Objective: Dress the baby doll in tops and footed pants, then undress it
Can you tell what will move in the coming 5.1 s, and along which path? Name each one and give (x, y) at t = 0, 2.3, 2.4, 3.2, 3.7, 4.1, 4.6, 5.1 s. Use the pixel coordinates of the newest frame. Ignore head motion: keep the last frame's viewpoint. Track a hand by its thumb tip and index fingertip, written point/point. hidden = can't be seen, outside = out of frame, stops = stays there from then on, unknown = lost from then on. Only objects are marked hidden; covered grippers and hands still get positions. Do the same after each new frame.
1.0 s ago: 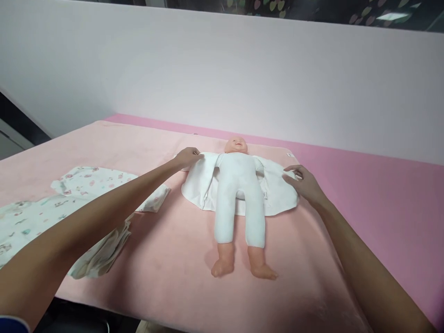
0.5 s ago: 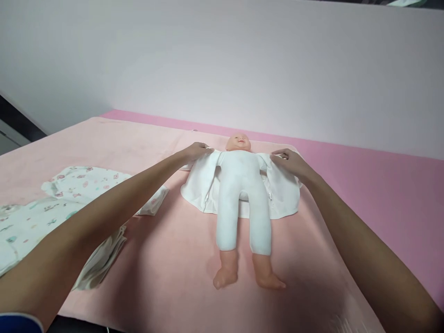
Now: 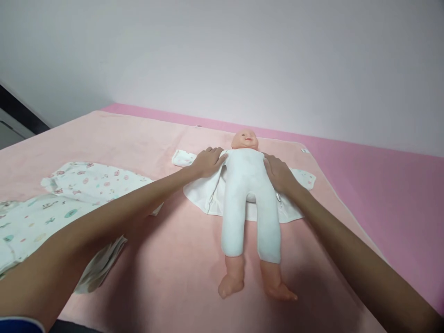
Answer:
white baby top: (208, 188) (205, 177) (204, 180) (175, 242) stops
white baby pants with pink print: (101, 182) (101, 182) (101, 182) (102, 261) outside outside hidden hidden
left hand: (226, 153)/(224, 153) (192, 174)/(186, 159) (190, 174)/(183, 159) outside unknown

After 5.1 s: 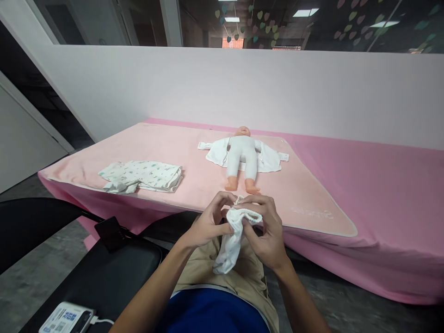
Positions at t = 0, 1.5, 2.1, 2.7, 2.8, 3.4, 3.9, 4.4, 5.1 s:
white baby pants with pink print: (232, 237) (265, 236) (253, 215) (241, 197) (243, 187) (251, 198) (251, 211) (259, 194) (261, 169)
left hand: (239, 229)/(236, 203) (243, 180)/(223, 173) (260, 186)/(239, 174) (267, 177)/(252, 162) (260, 173)/(245, 158) (250, 170)/(247, 167) (245, 160)/(245, 157) (251, 154)/(251, 156) (242, 167)/(246, 164)
right hand: (243, 216)/(238, 207) (298, 219)/(314, 218) (282, 212)/(289, 209) (257, 187)/(261, 187) (263, 178)/(264, 177) (254, 175)/(242, 166) (253, 203)/(241, 189) (259, 205)/(249, 194) (263, 159)/(250, 157)

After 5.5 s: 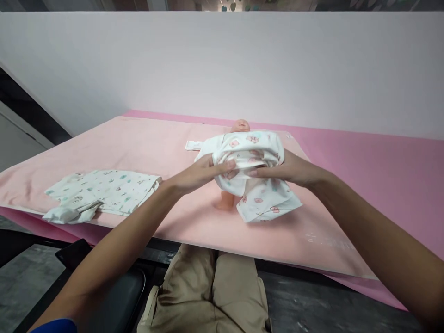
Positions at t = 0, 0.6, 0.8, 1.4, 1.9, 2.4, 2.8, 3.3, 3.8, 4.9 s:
baby doll: (240, 128) (240, 128) (240, 128) (241, 157) (243, 155) (237, 153) stops
white baby pants with pink print: (255, 174) (229, 211) (229, 210) (244, 198) (243, 200) (243, 197) (244, 194) (245, 200) (233, 199) (236, 200)
left hand: (240, 166)/(242, 170) (217, 208)/(215, 207) (219, 205)/(219, 208) (225, 184)/(225, 183) (244, 169)/(230, 176) (243, 175)/(236, 175) (245, 171)/(236, 168) (242, 185)/(244, 180) (241, 172)/(240, 173) (242, 185)/(249, 176)
right hand: (251, 171)/(240, 155) (232, 204)/(227, 203) (233, 203)/(228, 190) (240, 186)/(237, 176) (246, 170)/(252, 186) (251, 169)/(243, 170) (254, 163)/(243, 163) (250, 174)/(257, 178) (246, 178)/(245, 186) (248, 177)/(244, 186)

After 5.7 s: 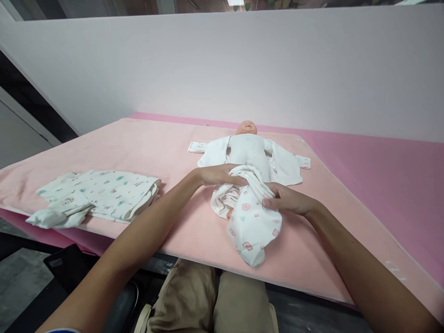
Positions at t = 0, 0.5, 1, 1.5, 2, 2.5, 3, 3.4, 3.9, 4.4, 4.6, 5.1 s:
white baby pants with pink print: (248, 209) (249, 202) (247, 202) (250, 198) (249, 196) (248, 193) (248, 195) (250, 194) (256, 199) (261, 223) (265, 221) (264, 219)
left hand: (249, 185)/(256, 182) (251, 182)/(257, 181) (250, 186)/(257, 182) (249, 188)/(257, 183) (243, 204)/(245, 196) (250, 189)/(255, 188) (247, 202)/(253, 196) (256, 187)/(259, 186) (253, 200)/(256, 182) (253, 209)/(255, 202) (254, 210)/(252, 202) (258, 210)/(256, 198)
right hand: (260, 205)/(250, 202) (260, 204)/(254, 205) (258, 200)/(258, 202) (258, 188)/(259, 198) (260, 185)/(251, 190) (263, 195)/(259, 201) (264, 186)/(265, 202) (268, 177)/(268, 194) (264, 200)/(268, 194) (270, 228)/(273, 227) (275, 227)/(278, 226) (275, 221)/(279, 227)

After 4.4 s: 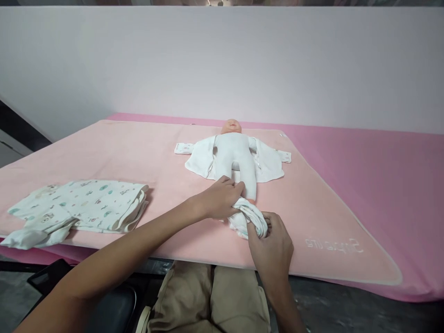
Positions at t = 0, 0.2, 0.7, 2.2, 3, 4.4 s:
baby doll: (234, 160) (235, 159) (235, 160) (235, 158) (234, 156) (235, 151)
white baby pants with pink print: (247, 218) (251, 216) (249, 215) (241, 198) (238, 193) (240, 188)
left hand: (239, 206)/(241, 199) (240, 207)/(238, 199) (243, 207)/(241, 196) (238, 195)/(240, 184) (235, 192)/(230, 183) (227, 175)/(222, 176)
right hand: (254, 222)/(257, 221) (259, 220)/(262, 219) (258, 216)/(262, 220) (255, 198)/(257, 197) (252, 179)/(259, 184) unknown

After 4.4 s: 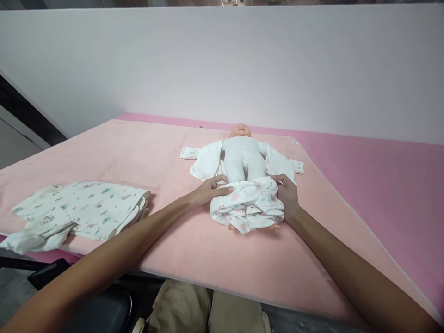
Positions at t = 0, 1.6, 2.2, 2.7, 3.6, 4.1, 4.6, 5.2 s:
white baby top: (207, 160) (207, 160) (207, 160) (207, 160) (207, 160) (207, 160) (207, 160) (210, 143)
white baby pants with pink print: (247, 203) (244, 194) (243, 193) (242, 189) (240, 187) (240, 188) (240, 186) (240, 184)
left hand: (234, 188)/(228, 187) (227, 160)/(230, 169) (221, 159)/(216, 165) (224, 152)/(221, 161) (229, 148)/(223, 156) (228, 149)/(233, 156) (229, 145)/(224, 153) (240, 143)/(232, 145)

